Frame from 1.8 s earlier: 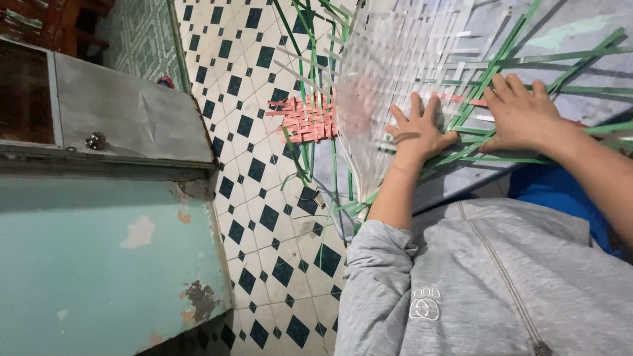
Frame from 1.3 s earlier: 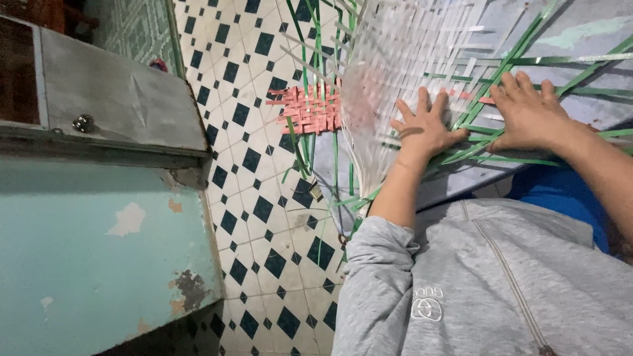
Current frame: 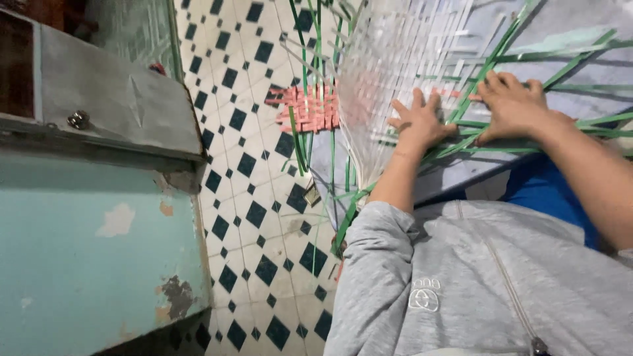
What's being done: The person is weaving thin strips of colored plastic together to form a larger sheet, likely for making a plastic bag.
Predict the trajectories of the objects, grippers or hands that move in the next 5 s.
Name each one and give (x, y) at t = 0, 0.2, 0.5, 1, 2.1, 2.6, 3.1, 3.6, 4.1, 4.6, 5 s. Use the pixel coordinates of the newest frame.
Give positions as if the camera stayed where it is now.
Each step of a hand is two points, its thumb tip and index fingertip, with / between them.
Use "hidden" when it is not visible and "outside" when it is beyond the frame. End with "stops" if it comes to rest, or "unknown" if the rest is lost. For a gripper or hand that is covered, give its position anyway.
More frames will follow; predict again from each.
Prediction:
woven sheet of white and green plastic strips: (410, 79) (411, 80) (416, 89) (409, 92) stops
left hand: (458, 129)/(437, 96) (460, 125)/(438, 94) (486, 86)/(456, 64) (485, 81)/(454, 61) (488, 74)/(456, 59) (479, 74)/(460, 64) (490, 53)/(474, 56) (478, 55)/(475, 56) (464, 74)/(474, 57) (479, 94)/(476, 54) (474, 93)/(480, 55)
right hand: (477, 149)/(480, 91) (476, 146)/(478, 88) (474, 149)/(482, 100) (478, 153)/(481, 113) (496, 123)/(489, 110) (487, 127)/(484, 116) (483, 125)/(483, 124) (480, 123)/(478, 122) (479, 121)/(475, 119) (476, 123)/(473, 119) (475, 115)/(470, 109)

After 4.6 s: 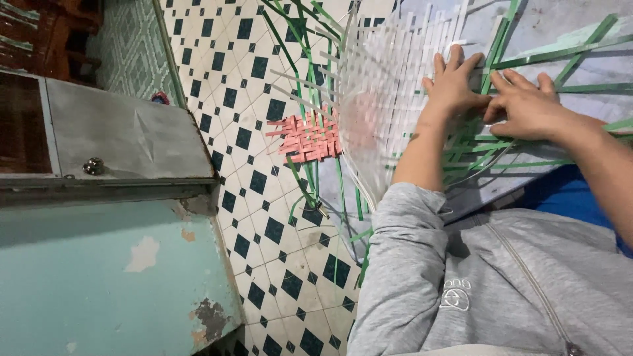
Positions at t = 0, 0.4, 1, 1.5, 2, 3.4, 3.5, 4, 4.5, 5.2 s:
right hand: (491, 131)/(487, 126) (489, 125)/(482, 117) (473, 169)/(475, 156) (483, 171)/(474, 146) (519, 134)/(526, 142) (486, 163)/(500, 147) (483, 164)/(497, 148) (482, 181)/(492, 159) (492, 195)/(484, 159) (497, 200)/(482, 158)

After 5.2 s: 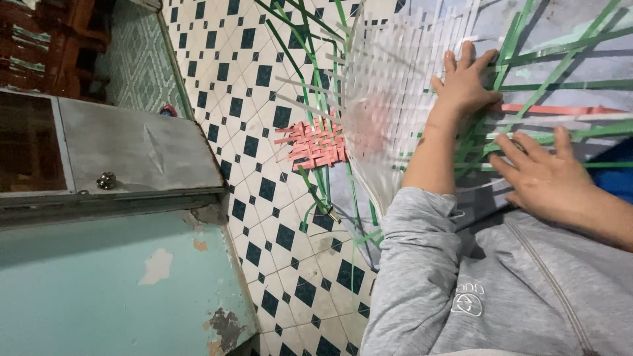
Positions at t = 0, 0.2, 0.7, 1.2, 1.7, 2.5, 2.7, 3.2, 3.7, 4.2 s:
left hand: (497, 99)/(495, 53) (498, 99)/(496, 53) (499, 98)/(499, 50) (499, 95)/(496, 47) (492, 79)/(484, 45) (466, 192)/(462, 183) (466, 193)/(459, 180) (467, 189)/(456, 184) (465, 169)/(464, 145) (445, 163)/(447, 143)
right hand: (512, 199)/(495, 156) (519, 200)/(509, 157) (510, 158)/(508, 135) (495, 149)/(496, 144) (494, 160)/(491, 142) (502, 166)/(490, 143) (508, 169)/(493, 147) (507, 179)/(498, 156) (511, 185)/(495, 163) (510, 190)/(488, 162)

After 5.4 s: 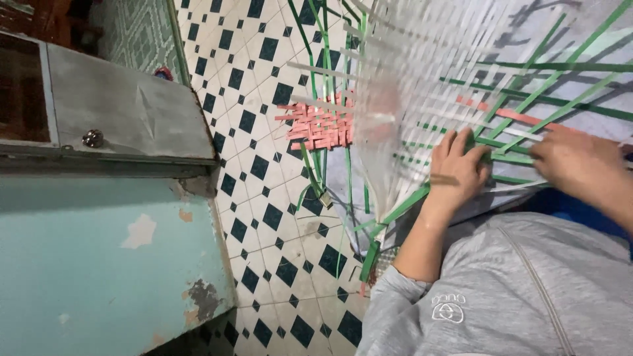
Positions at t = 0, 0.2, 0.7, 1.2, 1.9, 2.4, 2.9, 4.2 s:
left hand: (483, 165)/(486, 151) (489, 160)/(494, 144) (493, 142)/(497, 131) (482, 137)/(494, 126) (509, 145)/(499, 129) (508, 139)/(496, 129) (509, 139)/(503, 122) (513, 134)/(541, 118)
right hand: (536, 160)/(540, 163) (529, 167)/(535, 163) (533, 165)/(530, 154) (527, 175)/(519, 151) (524, 178)/(516, 146) (521, 180)/(518, 146) (544, 162)/(547, 127) (626, 137)/outside

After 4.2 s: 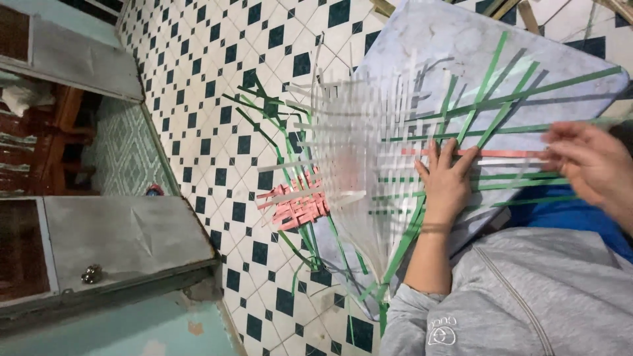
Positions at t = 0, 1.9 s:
right hand: (551, 145)/(554, 126) (580, 119)/(576, 103)

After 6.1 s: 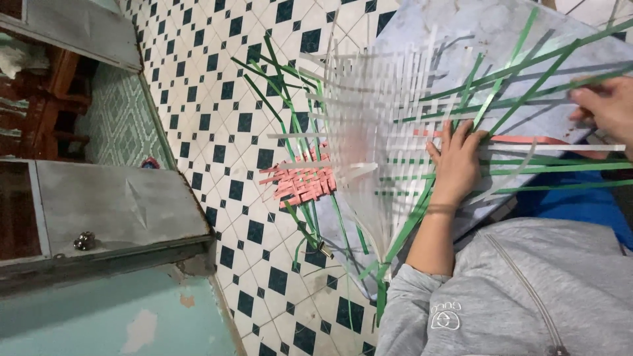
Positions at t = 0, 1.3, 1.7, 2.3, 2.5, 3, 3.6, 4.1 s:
left hand: (467, 152)/(487, 135) (477, 145)/(491, 127) (474, 145)/(488, 129) (478, 145)/(491, 130) (473, 150)/(493, 131) (476, 146)/(495, 132) (472, 145)/(487, 132) (472, 148)/(473, 131)

